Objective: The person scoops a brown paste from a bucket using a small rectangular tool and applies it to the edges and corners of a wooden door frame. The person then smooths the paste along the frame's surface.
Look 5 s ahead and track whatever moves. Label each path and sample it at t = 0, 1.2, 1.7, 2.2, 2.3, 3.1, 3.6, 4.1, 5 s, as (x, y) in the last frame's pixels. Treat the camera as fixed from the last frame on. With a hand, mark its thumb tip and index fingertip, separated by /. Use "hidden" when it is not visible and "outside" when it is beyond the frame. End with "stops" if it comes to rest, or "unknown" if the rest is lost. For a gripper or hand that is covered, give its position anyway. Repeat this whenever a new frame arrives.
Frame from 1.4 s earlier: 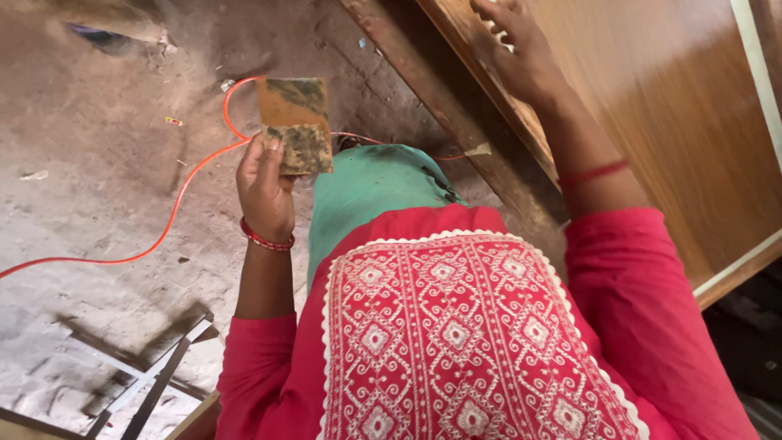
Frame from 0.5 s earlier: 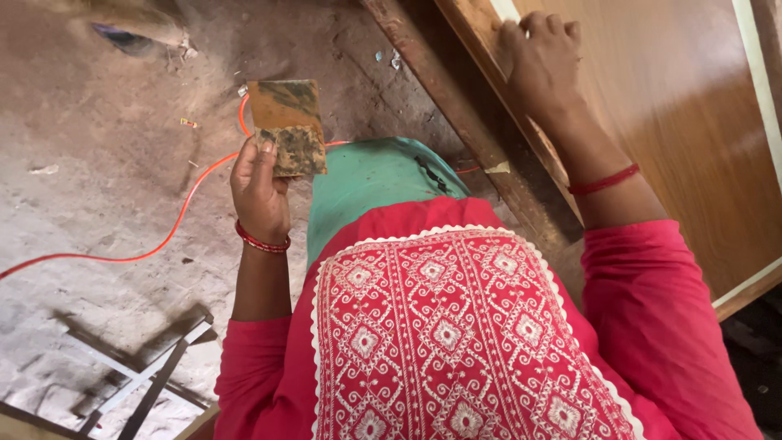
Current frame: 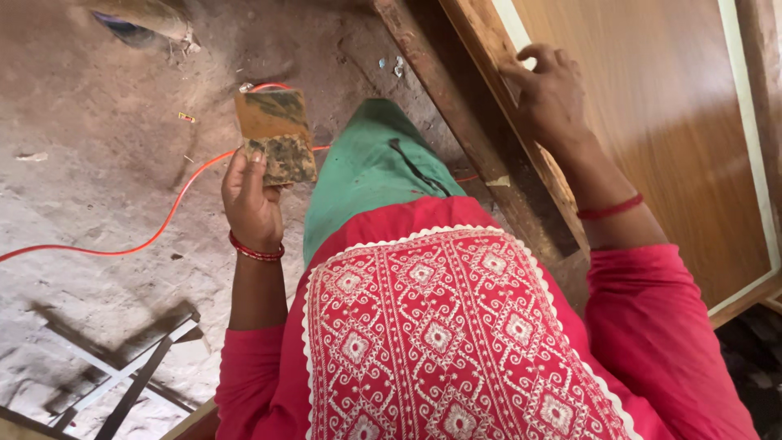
small rectangular metal scraper: (276, 136) outside outside outside outside outside outside outside outside
left hand: (256, 154)/(264, 138) outside outside outside outside outside outside outside outside
right hand: (523, 84)/(506, 64) outside outside outside outside outside outside outside outside

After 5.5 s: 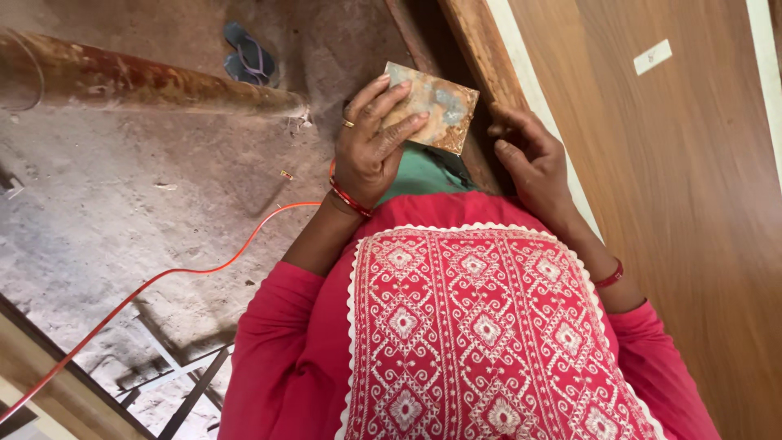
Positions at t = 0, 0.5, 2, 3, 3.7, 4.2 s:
small rectangular metal scraper: (428, 109) (419, 69) outside outside outside outside
left hand: (399, 130)/(422, 114) (397, 94)/(414, 74) outside outside outside outside
right hand: (500, 142)/(497, 107) (481, 114)/(463, 73) (465, 20)/outside outside outside outside

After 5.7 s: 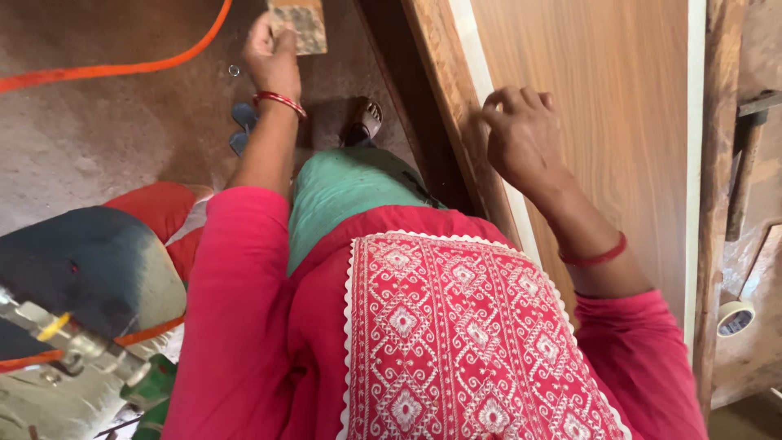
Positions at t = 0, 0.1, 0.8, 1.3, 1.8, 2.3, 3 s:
small rectangular metal scraper: (297, 15) (289, 2) outside outside outside outside outside
left hand: (292, 26)/(286, 9) (283, 11)/outside outside outside outside outside outside
right hand: (486, 121)/(471, 108) (476, 113)/(464, 90) (454, 5)/outside outside outside outside outside

